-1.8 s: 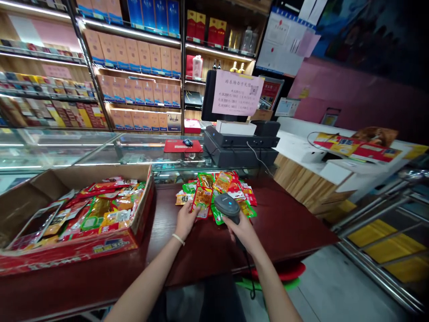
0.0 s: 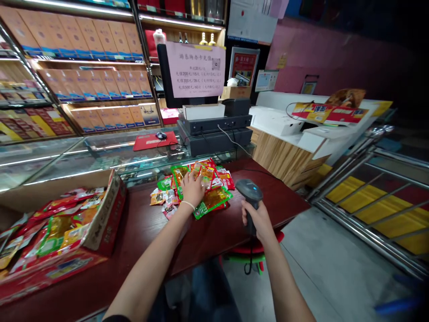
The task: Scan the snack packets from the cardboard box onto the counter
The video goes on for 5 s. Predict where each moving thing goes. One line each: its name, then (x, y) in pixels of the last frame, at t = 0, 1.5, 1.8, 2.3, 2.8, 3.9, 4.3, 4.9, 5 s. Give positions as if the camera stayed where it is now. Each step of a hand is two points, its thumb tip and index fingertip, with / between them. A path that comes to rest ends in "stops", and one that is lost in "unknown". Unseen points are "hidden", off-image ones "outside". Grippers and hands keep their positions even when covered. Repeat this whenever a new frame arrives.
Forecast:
dark grey handheld barcode scanner: (249, 193) (130, 179) (136, 176) (159, 173) (176, 178) (187, 187) (175, 184) (123, 178) (109, 177)
small yellow snack packet: hidden (121, 202) (120, 196) (108, 175) (153, 189) (166, 203) (161, 203) (157, 202) (157, 202)
left hand: (204, 186)/(203, 177) (108, 210)/(100, 216) (100, 202)/(92, 204) (77, 180)/(76, 178) (136, 199)/(135, 183) (156, 199)/(159, 190) (145, 197)/(153, 189) (55, 196)/(67, 189) (56, 199)/(67, 192)
right hand: (241, 201)/(246, 202) (120, 191)/(132, 190) (127, 188)/(137, 189) (150, 184)/(159, 189) (169, 192)/(178, 198) (180, 198)/(187, 197) (168, 195)/(179, 198) (115, 190)/(129, 192) (101, 190)/(115, 191)

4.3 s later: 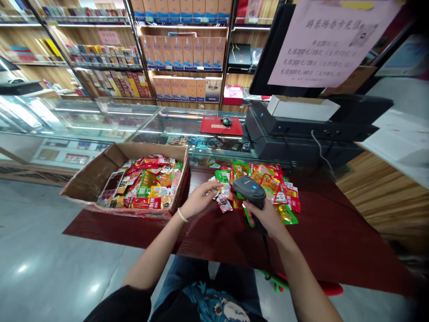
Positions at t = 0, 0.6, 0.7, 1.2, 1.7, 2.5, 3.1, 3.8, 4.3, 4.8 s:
dark grey handheld barcode scanner: (249, 191) (204, 167) (193, 163) (181, 160) (196, 163) (224, 180) (266, 189) (316, 200) (307, 195) (244, 177)
long red snack packet: hidden (159, 162) (159, 162) (160, 163) (158, 158) (191, 151) (207, 152) (265, 170) stops
left hand: (217, 192)/(224, 186) (151, 159)/(156, 155) (149, 161)/(155, 156) (150, 171)/(155, 163) (154, 167)/(153, 163) (195, 161)/(193, 156) (212, 164)/(210, 159) (257, 174)/(257, 172) (252, 174)/(256, 169) (194, 168)/(200, 164)
right hand: (241, 202)/(248, 207) (197, 178)/(204, 181) (187, 173)/(194, 176) (175, 169)/(183, 171) (191, 174)/(196, 175) (220, 192)/(224, 176) unknown

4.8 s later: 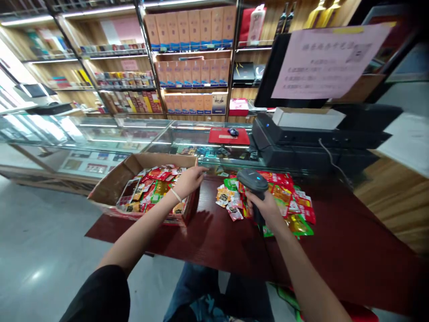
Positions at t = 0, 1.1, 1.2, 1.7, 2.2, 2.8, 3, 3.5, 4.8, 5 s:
dark grey handheld barcode scanner: (253, 183) (195, 175) (195, 175) (206, 175) (229, 177) (277, 193) (272, 195) (267, 195) (323, 197) (305, 192)
green-edged snack packet: (160, 191) (161, 193) (160, 192) (163, 167) (187, 163) (229, 192) (228, 194) (226, 195) (266, 194) (264, 192)
left hand: (205, 175)/(210, 172) (164, 195)/(160, 188) (164, 193)/(161, 189) (160, 167)/(157, 165) (182, 163)/(183, 162) (237, 195)/(233, 194) (236, 198)/(232, 199) (235, 197)/(231, 199) (261, 185)/(262, 178) (247, 176)/(251, 171)
right hand: (245, 192)/(250, 200) (190, 186)/(195, 188) (190, 187)/(195, 188) (200, 186)/(203, 187) (222, 187)/(224, 188) (268, 200)/(272, 207) (265, 204)/(270, 205) (263, 205)/(268, 205) (310, 205)/(314, 209) (292, 201)/(297, 207)

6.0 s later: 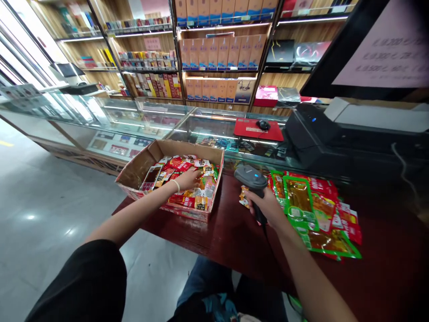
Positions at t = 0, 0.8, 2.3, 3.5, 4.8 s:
dark grey handheld barcode scanner: (251, 179) (263, 183) (302, 201) outside (260, 173)
red-edged orange snack packet: (203, 182) (202, 162) (248, 158) (332, 232) (321, 227)
left hand: (199, 184)/(202, 176) (198, 165)/(194, 164) (254, 165)/(251, 161) (329, 240)/(328, 236) (197, 167)/(199, 163)
right hand: (244, 190)/(250, 194) (254, 196)/(258, 199) (294, 212)/(296, 204) (420, 270)/(417, 271) (251, 184)/(252, 186)

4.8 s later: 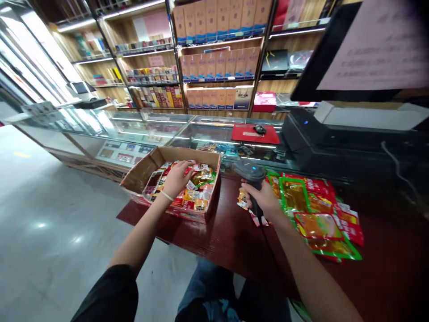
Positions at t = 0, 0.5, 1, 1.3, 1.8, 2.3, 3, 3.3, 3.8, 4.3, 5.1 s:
dark grey handheld barcode scanner: (250, 173) (195, 171) (196, 170) (203, 167) (252, 170) (275, 178) (330, 197) (359, 208) outside (428, 233) (255, 173)
white packet with dark snack: (153, 182) (153, 182) (155, 182) (165, 172) (203, 160) (231, 174) (234, 180) (264, 180) (312, 199) (311, 207) (311, 207)
left hand: (194, 170)/(196, 166) (155, 176)/(154, 172) (162, 184)/(163, 181) (170, 168)/(170, 168) (206, 151)/(208, 154) (235, 173)/(236, 172) (240, 178)/(235, 177) (269, 183)/(265, 183) (315, 199)/(315, 194) (311, 192)/(309, 186) (196, 161)/(196, 160)
right hand: (242, 184)/(244, 186) (191, 183)/(197, 181) (192, 182)/(198, 182) (199, 178)/(205, 179) (244, 180)/(245, 181) (266, 188)/(269, 192) unknown

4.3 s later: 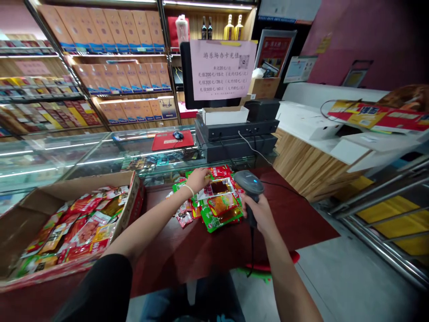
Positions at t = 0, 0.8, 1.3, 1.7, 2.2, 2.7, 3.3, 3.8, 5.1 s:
dark grey handheld barcode scanner: (249, 185) (144, 185) (94, 196) (93, 194) (122, 187) (156, 210) (204, 197) (244, 186) (140, 180)
red snack packet with white label: hidden hidden (88, 204) (98, 198) (85, 182) (137, 185) (145, 178) (217, 173) (210, 183)
left hand: (210, 180)/(210, 176) (85, 193)/(89, 190) (77, 215)/(80, 200) (85, 207)/(88, 201) (77, 183)/(84, 185) (129, 182)/(134, 182) (144, 184)/(146, 176) (208, 179)/(209, 179) (98, 206)/(105, 199)
right hand: (241, 194)/(246, 198) (136, 199)/(145, 199) (87, 209)/(101, 206) (85, 208)/(99, 204) (113, 202)/(126, 199) (153, 223)/(158, 205) unknown

